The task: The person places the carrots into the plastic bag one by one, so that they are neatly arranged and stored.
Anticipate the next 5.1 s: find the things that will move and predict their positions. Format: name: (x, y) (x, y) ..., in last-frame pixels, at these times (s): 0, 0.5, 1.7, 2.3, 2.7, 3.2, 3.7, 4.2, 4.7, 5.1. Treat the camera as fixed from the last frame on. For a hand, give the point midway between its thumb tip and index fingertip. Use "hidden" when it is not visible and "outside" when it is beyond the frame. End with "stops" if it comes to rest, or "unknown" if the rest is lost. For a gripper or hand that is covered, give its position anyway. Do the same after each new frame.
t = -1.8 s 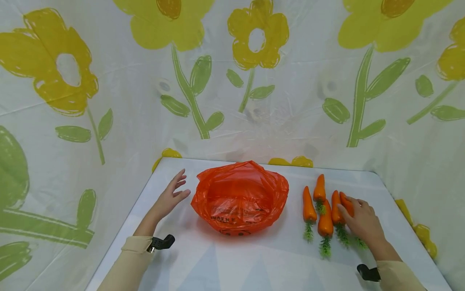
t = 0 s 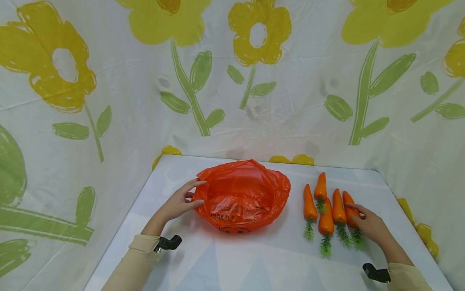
orange toy carrot with green leaves: (351, 211) (351, 212) (348, 208) (345, 205) (341, 203) (337, 202) (332, 201) (328, 199) (323, 197) (319, 195)
right hand: (350, 211) (349, 210) (347, 205) (343, 203) (341, 202) (337, 200) (332, 199) (327, 198) (321, 196) (319, 194)

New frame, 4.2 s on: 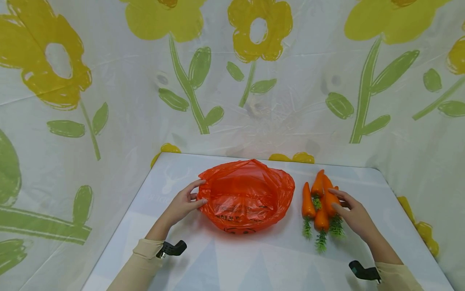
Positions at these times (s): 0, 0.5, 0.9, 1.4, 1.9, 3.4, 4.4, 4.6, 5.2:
orange toy carrot with green leaves: (330, 198) (324, 196) (321, 194) (317, 192) (311, 190) (293, 185) (276, 187) (272, 188) (263, 188)
right hand: (329, 197) (323, 195) (321, 193) (316, 191) (310, 189) (291, 186) (274, 189) (271, 189) (261, 188)

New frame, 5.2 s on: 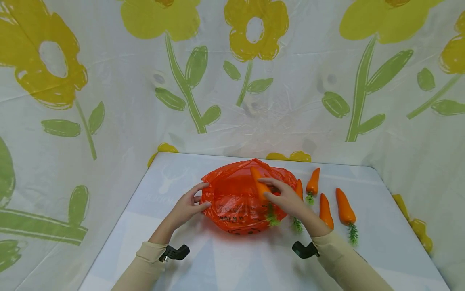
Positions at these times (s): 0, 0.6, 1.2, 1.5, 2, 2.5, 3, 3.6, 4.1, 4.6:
orange toy carrot with green leaves: (262, 187) (254, 187) (247, 187) (244, 187) (241, 189) (235, 194) (232, 197) (231, 199) (229, 200) (227, 201)
right hand: (259, 187) (251, 187) (244, 185) (241, 185) (237, 185) (230, 189) (226, 193) (225, 196) (223, 199) (222, 201)

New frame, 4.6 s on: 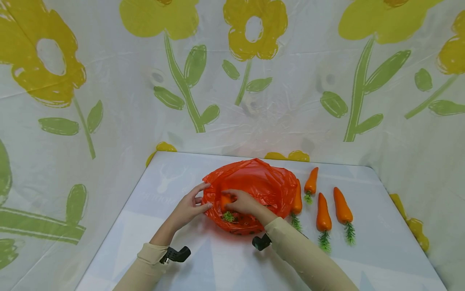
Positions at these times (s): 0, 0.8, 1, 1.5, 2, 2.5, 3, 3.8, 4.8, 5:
right hand: (221, 200) (220, 201) (219, 201) (219, 200) (223, 198) (227, 198) (233, 197) (246, 193) (266, 191) (271, 190)

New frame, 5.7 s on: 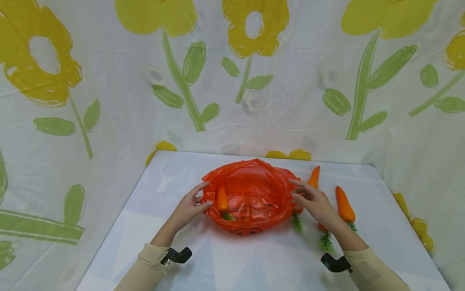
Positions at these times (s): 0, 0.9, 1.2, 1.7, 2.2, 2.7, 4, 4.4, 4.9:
right hand: (290, 189) (312, 194) (318, 196) (329, 197) (338, 198) (345, 203) (339, 208) (341, 207) (342, 203)

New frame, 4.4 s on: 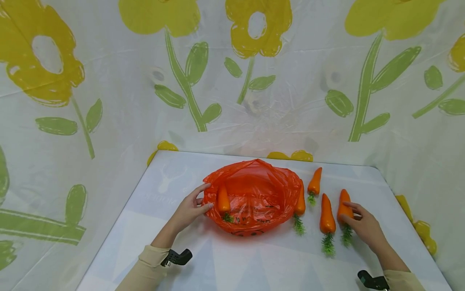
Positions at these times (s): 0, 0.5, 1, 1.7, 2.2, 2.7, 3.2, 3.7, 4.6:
orange toy carrot with green leaves: (345, 209) (346, 204) (344, 202) (339, 199) (335, 197) (330, 196) (325, 194) (321, 193) (313, 190)
right hand: (343, 209) (344, 205) (342, 203) (337, 201) (332, 201) (328, 200) (323, 198) (320, 197) (311, 194)

